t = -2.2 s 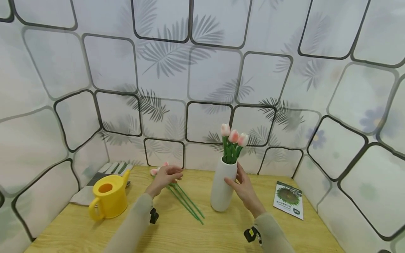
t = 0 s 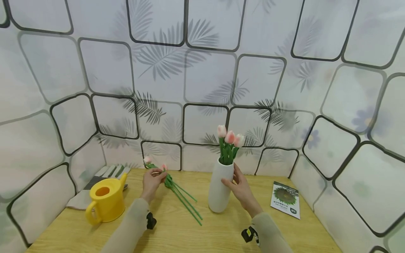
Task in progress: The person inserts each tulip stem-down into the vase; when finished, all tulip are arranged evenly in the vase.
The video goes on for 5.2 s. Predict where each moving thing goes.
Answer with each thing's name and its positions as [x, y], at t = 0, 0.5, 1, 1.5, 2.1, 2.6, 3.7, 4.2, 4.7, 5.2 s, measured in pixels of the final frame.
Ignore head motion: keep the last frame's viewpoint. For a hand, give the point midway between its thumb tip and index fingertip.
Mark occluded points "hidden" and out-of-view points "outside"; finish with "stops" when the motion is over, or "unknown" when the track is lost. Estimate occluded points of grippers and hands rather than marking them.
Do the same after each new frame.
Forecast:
pink tulip with green stem: [166, 177] [165, 168] [168, 157] [169, 150] [173, 140] [180, 133] [208, 133] [218, 142] [228, 150] [233, 154]
left hand: [165, 171] [165, 162] [168, 152] [168, 144] [172, 133] [181, 128] [213, 135] [219, 144] [229, 154] [231, 161]

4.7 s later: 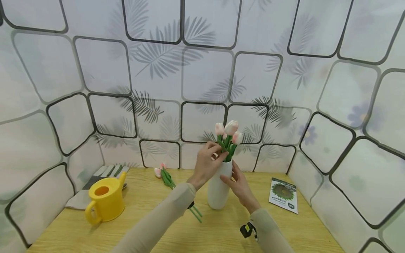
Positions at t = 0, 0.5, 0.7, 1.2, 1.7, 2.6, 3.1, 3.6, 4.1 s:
left hand: [227, 152] [229, 158] [229, 160] [229, 160] [220, 159] [192, 173] [179, 179] [175, 181] [175, 184]

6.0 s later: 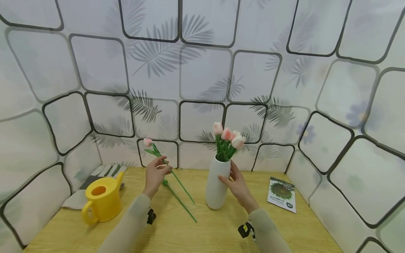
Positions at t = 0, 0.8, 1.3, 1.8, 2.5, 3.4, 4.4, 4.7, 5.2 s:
pink tulip with green stem: [168, 166] [169, 146] [175, 138] [180, 126] [194, 124] [211, 140] [217, 145] [217, 148] [217, 149]
left hand: [169, 161] [170, 142] [176, 133] [182, 122] [198, 124] [216, 143] [217, 148] [216, 151] [211, 155]

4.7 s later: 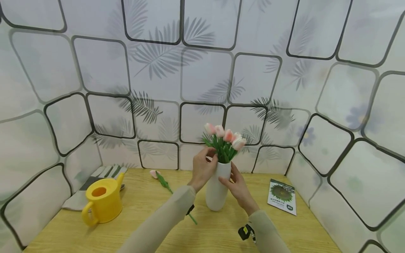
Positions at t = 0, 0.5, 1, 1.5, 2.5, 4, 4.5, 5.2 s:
pink tulip with green stem: [171, 192] [171, 192] [171, 192] [171, 192] [171, 193] [176, 186] [174, 177] [170, 157]
left hand: [217, 153] [212, 157] [192, 161] [177, 167] [166, 187] [172, 178] [171, 168] [169, 148]

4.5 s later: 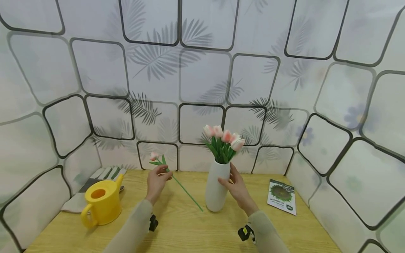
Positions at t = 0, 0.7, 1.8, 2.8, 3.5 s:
pink tulip with green stem: [173, 177] [170, 156] [179, 132] [190, 134] [210, 145]
left hand: [170, 169] [168, 149] [180, 127] [194, 131] [212, 148]

